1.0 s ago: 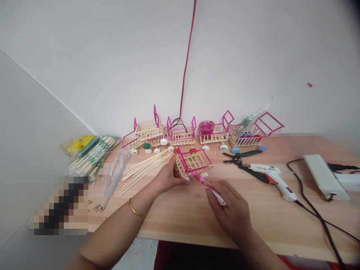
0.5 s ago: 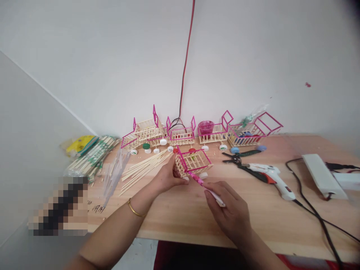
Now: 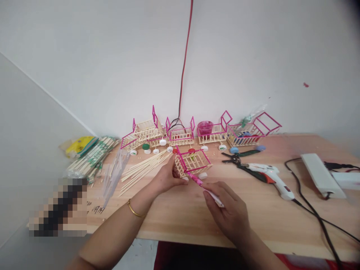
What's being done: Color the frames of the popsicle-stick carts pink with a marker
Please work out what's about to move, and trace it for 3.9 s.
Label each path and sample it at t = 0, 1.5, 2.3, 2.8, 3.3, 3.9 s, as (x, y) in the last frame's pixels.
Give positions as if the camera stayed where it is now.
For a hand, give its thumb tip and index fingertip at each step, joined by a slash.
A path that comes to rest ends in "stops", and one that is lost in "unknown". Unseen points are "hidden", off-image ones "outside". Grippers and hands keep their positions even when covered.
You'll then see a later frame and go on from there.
pink and white marker: (207, 190) (227, 180) (223, 185) (229, 182) (231, 181) (212, 189)
right hand: (208, 193)/(202, 186) (228, 183)/(224, 176) (224, 187)/(219, 180) (229, 184)/(225, 178) (232, 183)/(229, 177) (212, 191)/(207, 183)

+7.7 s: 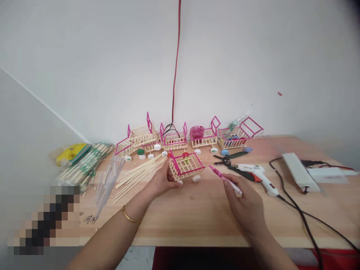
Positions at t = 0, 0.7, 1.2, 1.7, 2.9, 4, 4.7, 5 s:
pink and white marker: (226, 180) (219, 148) (212, 155) (208, 156) (205, 157) (202, 160) (203, 159) (198, 161)
left hand: (183, 186)/(177, 160) (178, 182)/(169, 154) (180, 181)/(175, 157) (180, 180)/(175, 157) (180, 180)/(175, 158) stops
right hand: (225, 181)/(222, 176) (218, 150)/(215, 147) (211, 154)/(209, 155) (208, 155)/(205, 155) (205, 157)/(201, 158) (201, 162)/(199, 159) (202, 161)/(199, 158) (199, 165)/(193, 159)

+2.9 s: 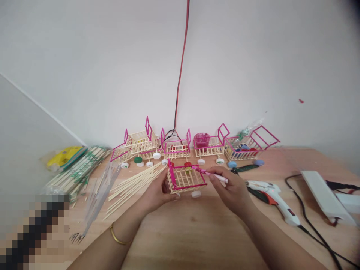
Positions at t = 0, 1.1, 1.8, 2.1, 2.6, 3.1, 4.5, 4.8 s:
pink and white marker: (211, 174) (207, 177) (208, 176) (203, 180) (203, 180) (208, 176) (219, 171) (217, 172)
right hand: (211, 175)/(207, 174) (207, 180)/(203, 176) (207, 178)/(203, 174) (204, 184)/(197, 177) (203, 182)/(196, 175) (208, 178)/(203, 174) (218, 171)/(215, 170) (216, 170)/(213, 171)

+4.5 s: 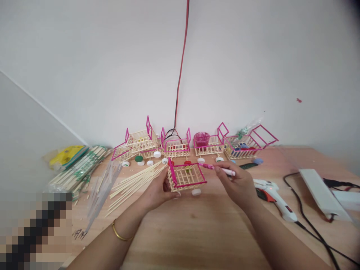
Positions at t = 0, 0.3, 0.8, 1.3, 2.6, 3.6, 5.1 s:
wooden stick cart with pink frame and bottle-cap wheels: (187, 176) (187, 176) (187, 176) (187, 176) (183, 175) (180, 172) (185, 176)
pink and white marker: (218, 169) (216, 169) (222, 177) (223, 175) (224, 171) (224, 169) (219, 175)
left hand: (181, 195)/(176, 171) (180, 196)/(177, 172) (181, 195)/(176, 171) (181, 195)/(177, 170) (180, 197)/(168, 161) (178, 193)/(175, 174) (179, 199)/(169, 163)
right hand: (217, 168)/(214, 168) (215, 168)/(213, 169) (219, 171)/(221, 178) (220, 169)/(222, 176) (225, 165)/(225, 170) (225, 162)/(225, 169) (223, 171)/(216, 173)

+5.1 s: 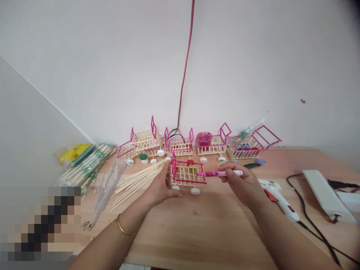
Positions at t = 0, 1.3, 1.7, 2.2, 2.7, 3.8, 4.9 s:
wooden stick cart with pink frame and bottle-cap wheels: (188, 173) (188, 175) (188, 175) (188, 175) (188, 175) (195, 189) (197, 192)
pink and white marker: (221, 173) (214, 180) (224, 171) (225, 170) (223, 171) (214, 182) (213, 183)
short thin wooden stick: hidden (170, 190) (160, 170) (163, 168) hidden hidden hidden
left hand: (182, 196)/(173, 161) (179, 188)/(179, 191) (157, 168)/(159, 175) (160, 165)/(158, 183) (172, 188)/(168, 159) (182, 199)/(186, 171) (184, 201)/(190, 176)
right hand: (225, 169)/(219, 171) (216, 177)/(211, 177) (229, 167)/(222, 168) (230, 166)/(223, 167) (227, 168)/(220, 168) (213, 183)/(208, 180) (212, 185)/(205, 180)

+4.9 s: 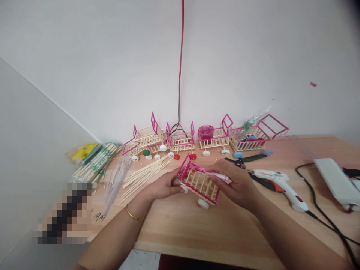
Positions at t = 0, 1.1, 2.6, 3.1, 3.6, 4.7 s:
pink and white marker: (213, 174) (211, 178) (209, 184) (206, 183) (206, 184) (211, 177)
left hand: (186, 193)/(191, 170) (186, 193)/(191, 181) stops
right hand: (211, 176)/(205, 171) (211, 181)/(204, 177) (209, 188)/(202, 183) (208, 188)/(201, 182) (208, 188)/(201, 183) (210, 179)/(204, 173)

